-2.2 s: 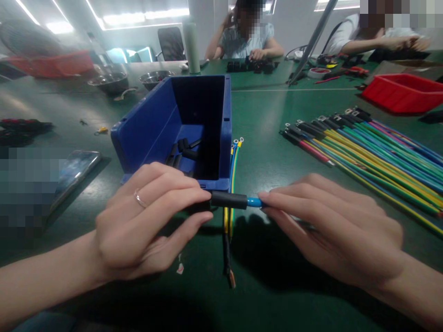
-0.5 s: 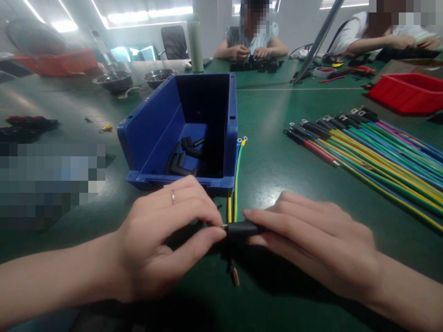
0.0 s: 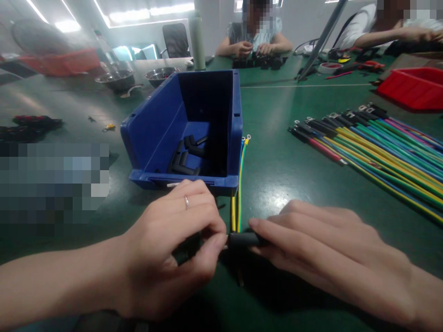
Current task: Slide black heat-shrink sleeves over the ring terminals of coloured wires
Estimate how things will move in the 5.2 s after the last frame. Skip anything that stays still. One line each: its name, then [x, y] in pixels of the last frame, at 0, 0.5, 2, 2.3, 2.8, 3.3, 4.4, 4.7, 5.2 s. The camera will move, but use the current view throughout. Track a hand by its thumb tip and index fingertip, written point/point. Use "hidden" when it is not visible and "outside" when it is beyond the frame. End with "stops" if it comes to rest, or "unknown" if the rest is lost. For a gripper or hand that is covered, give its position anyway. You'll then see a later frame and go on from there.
blue wire with ring terminal: hidden hidden hidden [258, 230] [265, 226] [265, 225] [303, 184] [294, 180] [301, 167]
black heat-shrink sleeve: [243, 239] [247, 238] [251, 228] [247, 230] [251, 225] [251, 225] [275, 169] [267, 171] [273, 160]
left hand: [217, 223]/[213, 251] [214, 223]/[212, 251] [225, 230]/[224, 221] [216, 221]/[217, 229] [216, 224]/[221, 222] [215, 222]/[222, 220] [216, 228]/[227, 226] [219, 249]/[231, 245] [221, 248]/[231, 241]
right hand: [269, 245]/[253, 227] [265, 241]/[251, 221] [266, 228]/[256, 222] [259, 235]/[252, 223] [269, 224]/[255, 219] [269, 229]/[255, 219] [286, 186]/[290, 187] [288, 185]/[290, 182] [326, 183]/[311, 174]

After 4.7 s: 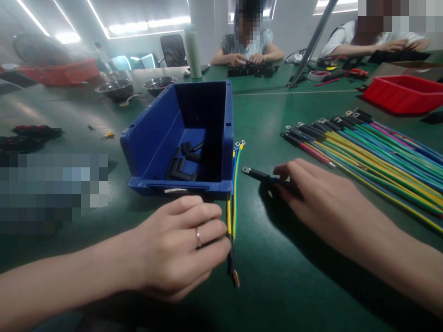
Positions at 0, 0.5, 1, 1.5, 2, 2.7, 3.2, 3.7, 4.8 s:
blue wire with ring terminal: [281, 184] [289, 171] [299, 155] [303, 153] [300, 151] stops
black heat-shrink sleeve: [260, 175] [266, 164] [279, 141] stops
yellow-green wire with ring terminal: [235, 189] [235, 189] [235, 189] [235, 189] [235, 189] [262, 180] [275, 173] [276, 172] [262, 205]
left hand: [215, 251]/[227, 248] [217, 250]/[227, 244] [216, 251]/[227, 245] [216, 254]/[229, 245] [217, 252]/[235, 246] [203, 227]/[218, 218] [209, 221]/[212, 215] [208, 224]/[229, 216] [208, 212]/[214, 192]
right hand: [281, 187]/[283, 185] [315, 185]/[303, 177] [303, 175]/[307, 180] [299, 171]/[314, 177] [286, 172]/[289, 159] [258, 200]/[275, 202] [293, 182]/[274, 162] [288, 174]/[278, 173] [277, 212]/[267, 207]

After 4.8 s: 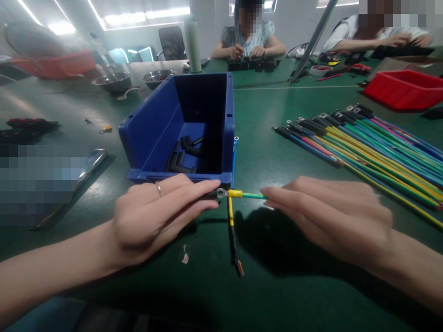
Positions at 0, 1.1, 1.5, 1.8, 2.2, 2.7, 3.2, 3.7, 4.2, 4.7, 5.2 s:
yellow-green wire with ring terminal: [262, 196] [261, 208] [257, 208] [258, 202] [258, 208] [255, 212] [252, 217] [260, 205] [257, 211] [255, 213] [254, 203]
black heat-shrink sleeve: [210, 196] [215, 209] [209, 211] [210, 210] [210, 210] [211, 210] [215, 217] [221, 206] [225, 211] [229, 214] [231, 206]
left hand: [209, 203]/[214, 184] [213, 215]/[222, 193] [212, 214]/[220, 201] [219, 224]/[218, 205] [215, 219]/[221, 202] [215, 219]/[221, 204] [222, 232]/[229, 207] [223, 214]/[216, 201] [225, 220]/[221, 203] [225, 228]/[227, 208] [209, 216]/[217, 205]
right hand: [277, 204]/[267, 199] [278, 213]/[266, 208] [285, 220]/[262, 206] [276, 211]/[263, 200] [280, 213]/[265, 208] [271, 216]/[262, 216] [271, 226]/[257, 221] [274, 206]/[273, 214] [275, 217]/[268, 218] [271, 218]/[263, 219] [266, 209]/[258, 206]

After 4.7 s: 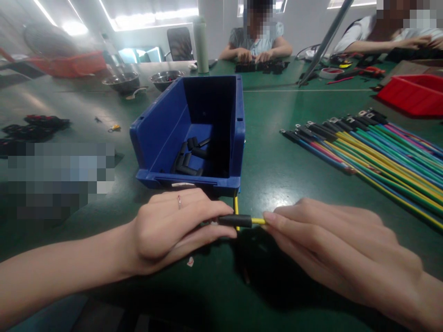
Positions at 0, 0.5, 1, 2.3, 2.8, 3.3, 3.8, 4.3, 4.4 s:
yellow-green wire with ring terminal: [262, 221] [262, 212] [262, 214] [257, 216] [258, 214] [263, 207] [272, 212] [295, 161] [291, 160]
black heat-shrink sleeve: [235, 220] [237, 213] [237, 214] [232, 216] [232, 215] [227, 204] [221, 204] [271, 124] [268, 128]
left hand: [231, 235]/[233, 214] [216, 222]/[223, 210] [218, 213]/[225, 232] [221, 222]/[227, 210] [222, 220]/[229, 212] [216, 211]/[220, 203] [212, 207]/[214, 188] [222, 235]/[240, 230] [225, 237]/[240, 234]
right hand: [278, 227]/[269, 227] [273, 216]/[264, 213] [272, 217]/[266, 217] [271, 218]/[263, 216] [272, 217]/[264, 215] [275, 212]/[266, 204] [282, 219]/[281, 212] [292, 170]/[305, 176] [289, 168]/[298, 172]

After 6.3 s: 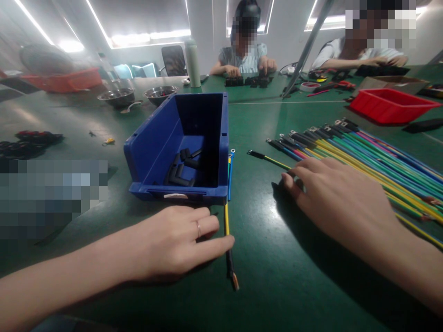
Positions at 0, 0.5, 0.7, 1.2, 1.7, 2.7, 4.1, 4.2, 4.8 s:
yellow-green wire with ring terminal: [287, 168] [293, 162] [293, 161] [314, 171] stops
black heat-shrink sleeve: [258, 155] [271, 146] stops
blue plastic bin: [183, 147] [183, 147] [183, 147] [183, 147] [183, 147] [175, 129] [176, 148] stops
blue wire with ring terminal: [230, 176] [230, 176] [230, 176] [230, 176] [230, 175] [253, 179] [259, 186] stops
left hand: [214, 242]/[232, 239] [214, 242]/[231, 238] [214, 242]/[231, 239] [216, 242]/[233, 237] [205, 200]/[202, 185] [206, 208]/[203, 206] [200, 205]/[197, 180] [200, 202]/[195, 182] [203, 203]/[205, 181]
right hand: [282, 179]/[297, 185] [286, 176]/[298, 180] [284, 175]/[300, 177] [276, 179]/[276, 170] [247, 225]/[228, 195] [259, 201]/[258, 201] [270, 188]/[263, 188] [272, 189]/[263, 188] [277, 189]/[266, 186]

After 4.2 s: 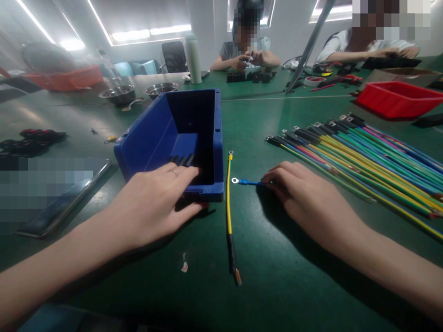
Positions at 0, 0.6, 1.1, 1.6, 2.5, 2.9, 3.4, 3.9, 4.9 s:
blue wire with ring terminal: [261, 184] [262, 182] [262, 179] [261, 188] [259, 188] [256, 188] [257, 194] [253, 202] [253, 199]
black heat-shrink sleeve: hidden hidden [173, 188] [179, 189] [188, 190] [187, 190] [193, 192] [202, 207] [210, 199]
left hand: [202, 199]/[196, 179] [204, 199]/[207, 178] [194, 188]/[207, 177] [189, 193]/[218, 181] [200, 199]/[213, 178] [202, 199]/[206, 180] [200, 197]/[207, 186] [208, 215]/[216, 202] [210, 220]/[209, 179]
right hand: [274, 186]/[265, 185] [280, 185]/[268, 183] [275, 183]/[265, 181] [273, 192]/[263, 187] [272, 192]/[262, 188] [273, 193]/[262, 189] [274, 197]/[262, 193] [271, 206]/[255, 202] [269, 204]/[257, 199]

